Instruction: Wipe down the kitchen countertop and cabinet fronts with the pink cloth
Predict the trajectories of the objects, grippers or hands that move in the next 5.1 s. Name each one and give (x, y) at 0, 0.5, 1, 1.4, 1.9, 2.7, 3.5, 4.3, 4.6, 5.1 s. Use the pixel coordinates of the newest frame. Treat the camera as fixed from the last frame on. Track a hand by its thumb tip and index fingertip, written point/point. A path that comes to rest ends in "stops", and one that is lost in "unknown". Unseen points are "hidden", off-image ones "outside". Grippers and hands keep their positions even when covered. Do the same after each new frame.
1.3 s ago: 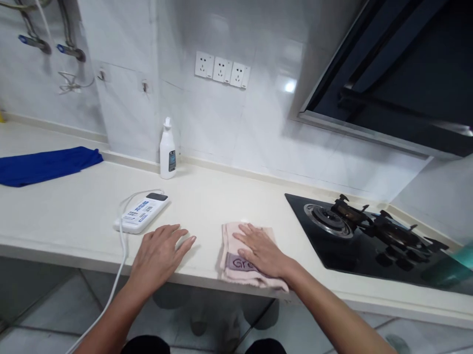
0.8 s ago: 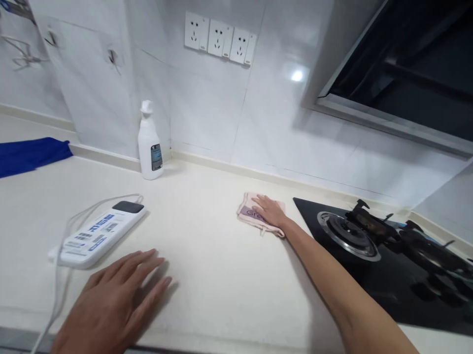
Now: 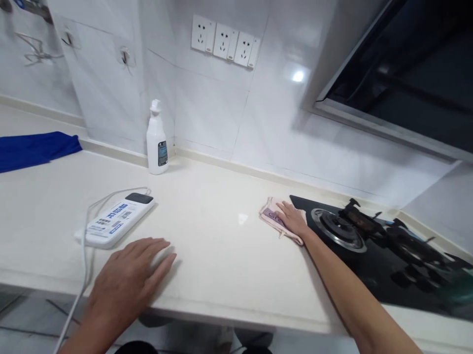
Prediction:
pink cloth with purple lettered band: (281, 219) (304, 298) (293, 268) (274, 206) (201, 192) (172, 269) (282, 298) (286, 231) (271, 272) (278, 261)
left hand: (170, 257)/(168, 245) (169, 259)/(170, 248) (170, 260)/(171, 249) (165, 259)/(167, 249) (152, 266)/(157, 257) (148, 256)/(161, 242) (178, 261)/(177, 248) (212, 261)/(211, 245) (213, 260)/(213, 246) (208, 255)/(210, 244)
right hand: (277, 212)/(275, 207) (299, 310)/(295, 274) (283, 269)/(286, 245) (262, 200)/(270, 196) (185, 191)/(197, 181) (128, 293)/(143, 248) (274, 308)/(268, 272) (284, 231)/(286, 219) (263, 275)/(262, 250) (278, 261)/(272, 241)

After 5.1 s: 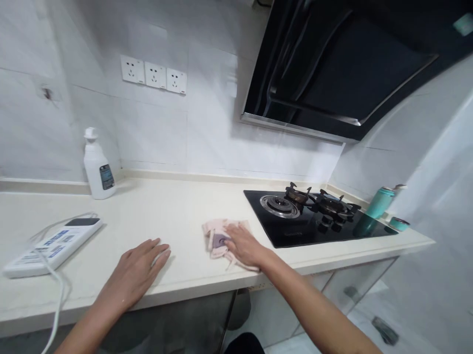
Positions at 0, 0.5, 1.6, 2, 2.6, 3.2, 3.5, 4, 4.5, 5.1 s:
pink cloth with purple lettered band: (228, 242) (264, 252) (215, 263) (261, 262) (255, 260) (185, 278) (215, 277) (240, 270) (120, 282) (131, 288)
left hand: (164, 256)/(168, 248) (161, 256)/(165, 249) (165, 258)/(169, 247) (163, 257)/(167, 247) (161, 257)/(168, 248) (162, 253)/(166, 248) (166, 253)/(168, 248) (162, 266)/(172, 250) (89, 284)/(109, 262) (97, 291)/(113, 269)
right hand: (225, 241)/(223, 229) (264, 257)/(257, 249) (208, 277)/(206, 258) (260, 273)/(263, 255) (251, 270)/(255, 254) (178, 305)/(178, 277) (217, 297)/(212, 287) (237, 289)/(236, 271) (73, 319)/(77, 290) (119, 312)/(106, 302)

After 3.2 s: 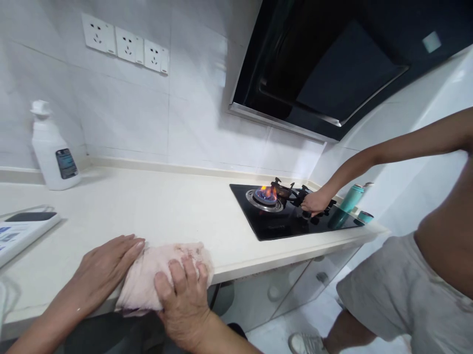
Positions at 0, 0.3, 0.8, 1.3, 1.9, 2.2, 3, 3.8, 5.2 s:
pink cloth with purple lettered band: (163, 277) (196, 273) (223, 264) (80, 288) (96, 293) (181, 279) (243, 261) (71, 299) (305, 213)
left hand: (136, 251)/(140, 246) (140, 252)/(143, 246) (134, 267)/(147, 248) (36, 294)/(66, 265) (47, 301)/(71, 273) (61, 303)/(81, 278) (73, 299)/(88, 266) (27, 305)/(49, 275) (109, 300)/(123, 272)
right hand: (153, 306)/(154, 277) (198, 294)/(192, 284) (219, 284)/(219, 266) (10, 338)/(17, 303) (78, 322)/(61, 313) (187, 291)/(180, 285) (236, 277)/(239, 263) (35, 330)/(29, 301) (308, 221)/(309, 210)

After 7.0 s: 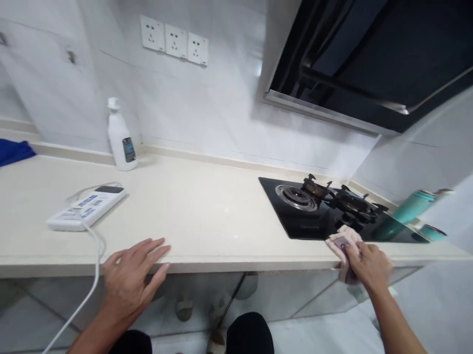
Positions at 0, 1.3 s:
left hand: (164, 259)/(170, 247) (160, 268)/(169, 251)

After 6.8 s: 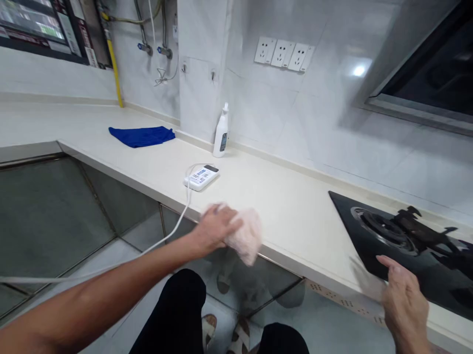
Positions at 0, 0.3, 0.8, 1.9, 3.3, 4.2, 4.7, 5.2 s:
pink cloth with purple lettered band: (240, 232) (188, 204) (269, 243) (310, 263) outside (333, 248) (322, 215) (304, 182)
left hand: (230, 240)/(241, 222) (175, 209)/(186, 193) (265, 248)/(278, 235) (268, 219)/(263, 216) (269, 222)/(265, 219) (245, 212)/(247, 210) unknown
right hand: (396, 268)/(378, 258) (415, 325)/(391, 305) (370, 345)/(361, 327) (308, 271)/(299, 261) (468, 314)/(461, 303) (326, 253)/(326, 233) (316, 214)/(320, 204) (300, 180)/(308, 178)

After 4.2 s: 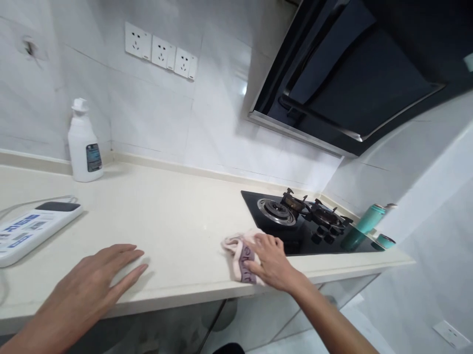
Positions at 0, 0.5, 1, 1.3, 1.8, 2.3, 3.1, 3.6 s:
pink cloth with purple lettered band: (247, 258) (237, 223) (220, 193) (205, 208) (183, 308) (240, 271) (213, 198) (130, 217)
right hand: (242, 266)/(239, 244) (232, 224)/(235, 212) (215, 192)/(223, 188) (200, 211)/(205, 201) (193, 318)/(176, 300) (249, 271)/(248, 249) (209, 194)/(220, 191) (124, 221)/(131, 205)

